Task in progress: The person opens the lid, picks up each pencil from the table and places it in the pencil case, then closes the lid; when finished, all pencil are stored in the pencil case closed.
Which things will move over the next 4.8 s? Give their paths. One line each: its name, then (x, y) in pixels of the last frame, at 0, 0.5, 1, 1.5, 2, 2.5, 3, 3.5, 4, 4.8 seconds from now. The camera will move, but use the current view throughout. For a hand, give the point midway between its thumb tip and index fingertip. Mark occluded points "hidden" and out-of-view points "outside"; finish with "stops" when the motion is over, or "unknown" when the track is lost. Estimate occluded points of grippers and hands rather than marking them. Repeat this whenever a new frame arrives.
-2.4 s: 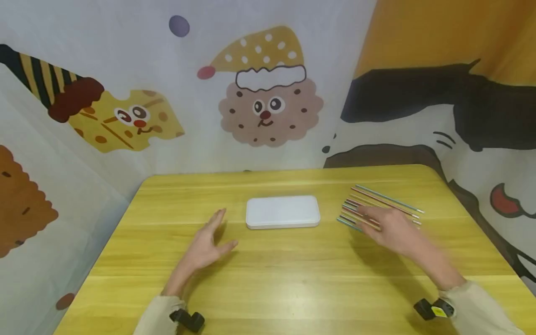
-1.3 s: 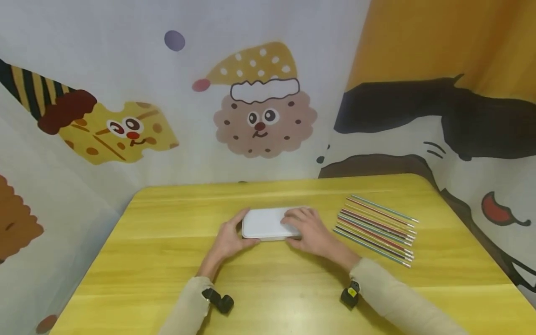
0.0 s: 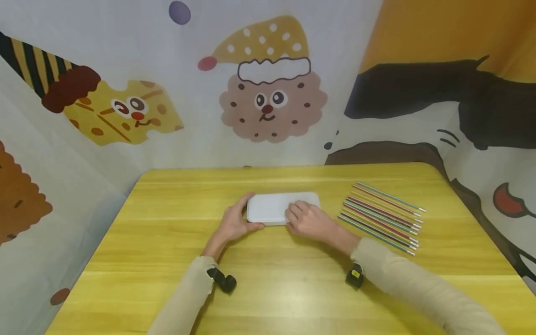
white pencil case: (283, 208) (283, 209) (284, 209) (285, 208) (284, 205) (284, 200) stops
right hand: (289, 218) (292, 214) (310, 204) (313, 192) (313, 182) (313, 169) (315, 166) (317, 165) (316, 166) (336, 176)

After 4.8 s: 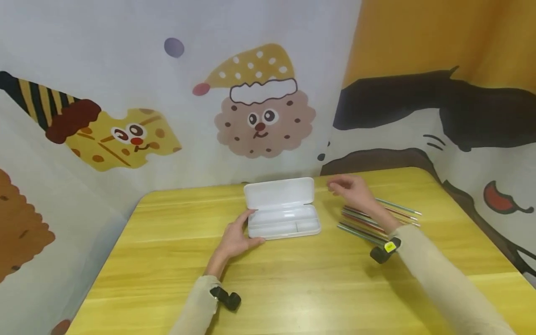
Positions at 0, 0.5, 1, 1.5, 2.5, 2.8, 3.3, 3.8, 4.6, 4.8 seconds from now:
teal pencil: (368, 239) (368, 239) (368, 239) (368, 239) (375, 242) (375, 242) (354, 229) (328, 220) (300, 216) (294, 216)
right hand: (331, 186) (387, 232) (398, 249) (398, 254) (396, 254) (396, 253) (376, 238) (352, 225) (325, 215) (320, 215)

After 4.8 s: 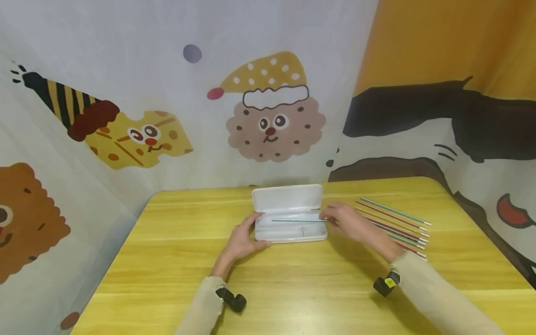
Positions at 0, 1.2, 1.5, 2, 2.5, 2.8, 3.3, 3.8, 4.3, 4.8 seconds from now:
teal pencil: (301, 221) (287, 224) stops
right hand: (327, 221) (309, 221) (308, 221) (308, 223) (351, 223) (388, 244) (404, 256) stops

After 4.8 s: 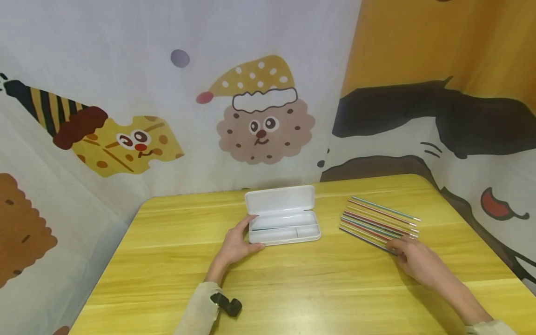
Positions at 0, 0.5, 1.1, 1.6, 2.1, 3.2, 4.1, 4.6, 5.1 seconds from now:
dark blue pencil: (375, 245) (371, 240) (352, 232) (335, 225) (315, 220) (289, 219) (283, 223) stops
right hand: (395, 255) (391, 250) (373, 240) (355, 230) (338, 222) (311, 219) (302, 220) (300, 221) (304, 215)

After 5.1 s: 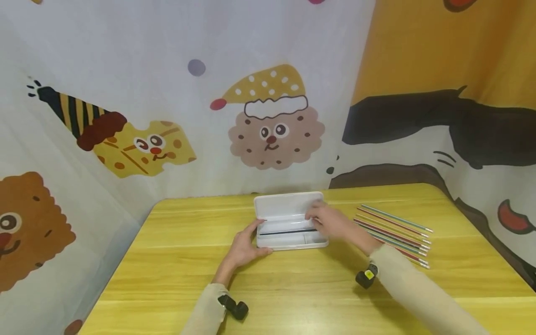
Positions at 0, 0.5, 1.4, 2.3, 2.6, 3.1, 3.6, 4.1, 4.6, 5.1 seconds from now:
yellow pencil: (389, 248) (389, 248) (389, 248) (384, 249) (384, 249) (377, 244) (358, 236) (335, 228) (316, 226) (302, 225)
right hand: (312, 222) (372, 237) (406, 261) (406, 261) (406, 262) (399, 255) (382, 245) (360, 234) (341, 227) (327, 224)

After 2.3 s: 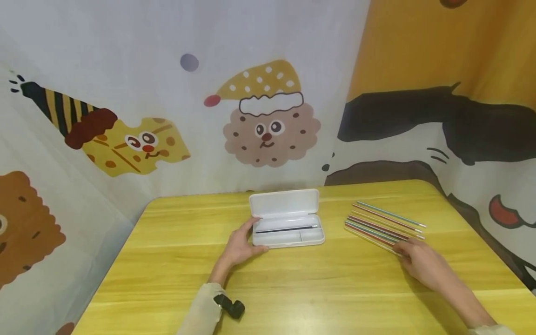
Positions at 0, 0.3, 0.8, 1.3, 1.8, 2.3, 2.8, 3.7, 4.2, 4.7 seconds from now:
yellow pencil: (379, 245) (379, 245) (373, 241) (354, 233) (331, 226) (312, 224) (298, 223) (286, 224) stops
right hand: (400, 257) (400, 258) (394, 251) (377, 241) (355, 230) (337, 224) (323, 222) (308, 222) (304, 222) (303, 223)

